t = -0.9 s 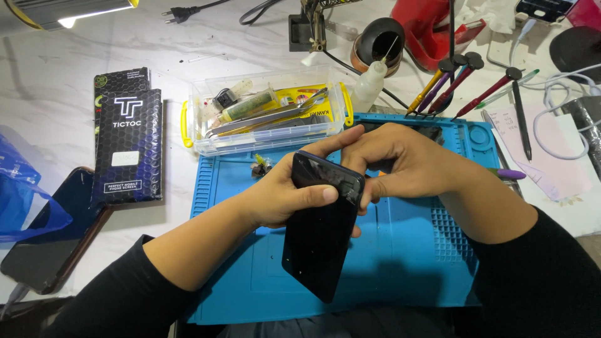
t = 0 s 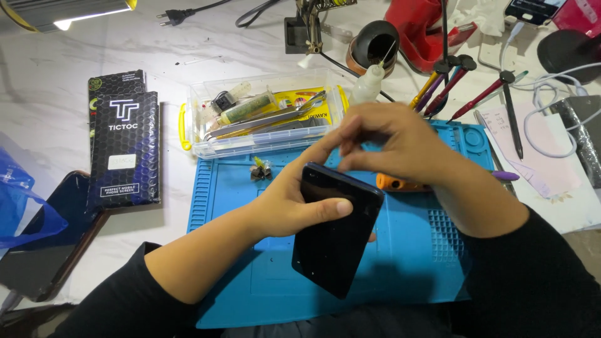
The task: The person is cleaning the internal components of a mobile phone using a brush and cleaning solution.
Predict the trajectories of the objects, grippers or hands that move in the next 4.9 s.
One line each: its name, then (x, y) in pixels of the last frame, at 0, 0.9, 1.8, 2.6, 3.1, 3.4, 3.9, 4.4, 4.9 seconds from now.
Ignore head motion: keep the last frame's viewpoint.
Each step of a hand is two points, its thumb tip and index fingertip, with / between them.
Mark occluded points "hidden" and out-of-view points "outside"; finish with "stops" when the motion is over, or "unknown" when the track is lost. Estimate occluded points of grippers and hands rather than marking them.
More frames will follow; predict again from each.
black smartphone with dark blue frame: (336, 229) (372, 198) (329, 159) (303, 169) (309, 163) (313, 155) (314, 142) (313, 159) (324, 174)
left hand: (348, 203)/(353, 119) (357, 225)/(364, 208) (343, 182)/(340, 166) (289, 172)/(330, 157) (314, 169)/(331, 156) (330, 162)/(328, 146) (334, 158)/(325, 147) (329, 189)/(326, 146) (337, 205)/(338, 160)
right hand: (332, 167)/(338, 151) (455, 16)/(448, 25) (463, 40)/(463, 45) (426, 65)/outside (360, 166)/(373, 76) (353, 163)/(361, 84) (344, 155)/(352, 83) (357, 177)/(376, 147) (344, 182)/(345, 151)

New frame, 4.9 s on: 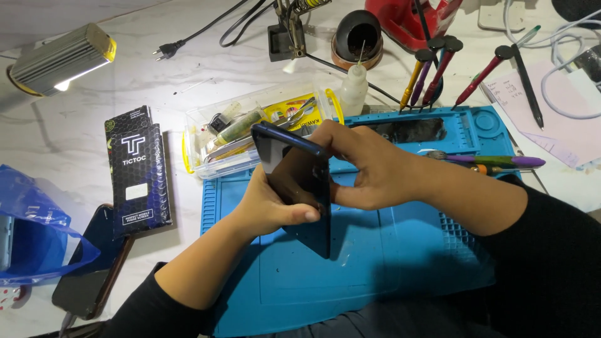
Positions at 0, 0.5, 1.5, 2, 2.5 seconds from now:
black smartphone with dark blue frame: (298, 186) (297, 145) (302, 122) (299, 125) (290, 126)
left hand: (314, 215)/(316, 168) (299, 172)/(297, 138) (295, 173)/(291, 110) stops
right hand: (316, 192)/(310, 163) outside outside (443, 9)/(452, 19) (450, 6)/(454, 18)

